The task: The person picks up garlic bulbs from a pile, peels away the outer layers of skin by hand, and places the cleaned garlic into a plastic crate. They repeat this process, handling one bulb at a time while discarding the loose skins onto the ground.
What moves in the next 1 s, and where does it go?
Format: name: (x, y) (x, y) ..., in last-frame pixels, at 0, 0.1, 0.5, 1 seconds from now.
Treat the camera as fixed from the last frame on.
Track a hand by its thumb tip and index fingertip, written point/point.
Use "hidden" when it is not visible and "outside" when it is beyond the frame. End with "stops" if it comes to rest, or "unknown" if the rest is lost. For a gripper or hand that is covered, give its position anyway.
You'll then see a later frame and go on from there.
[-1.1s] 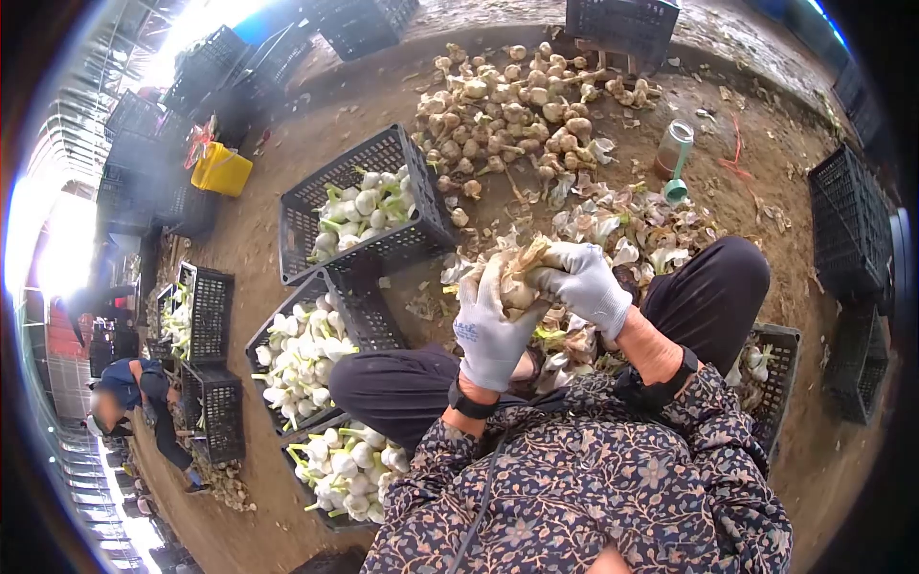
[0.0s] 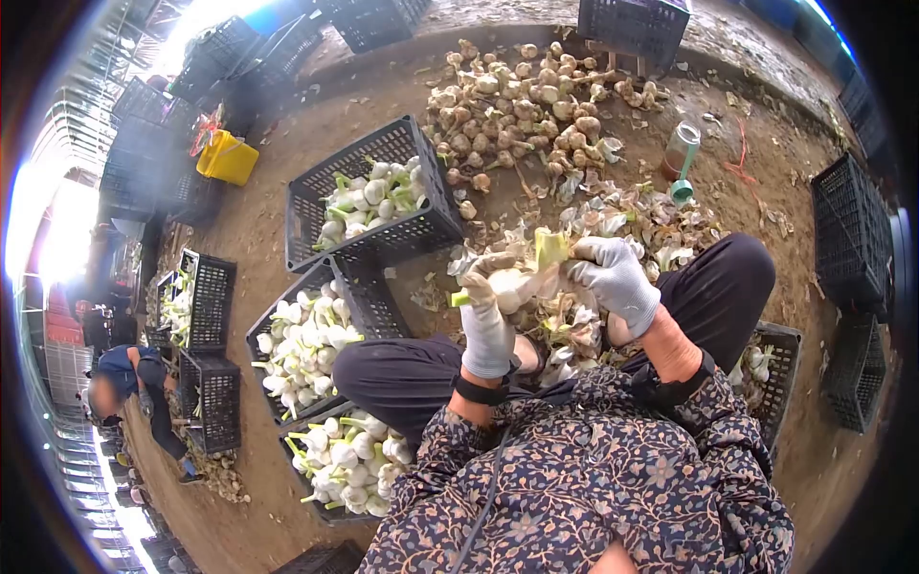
garlic bulb with green stem: (511, 290) (518, 293) (475, 295) (423, 290)
papery garlic skin: (550, 253) (554, 252) (561, 295) hidden
left hand: (465, 274)/(509, 257) (473, 268)/(516, 249) (435, 271)/(449, 229) (409, 272)/(429, 236)
right hand: (564, 269)/(561, 264) (567, 264)/(567, 258) (581, 295)/(581, 295) (515, 305)/(514, 283)

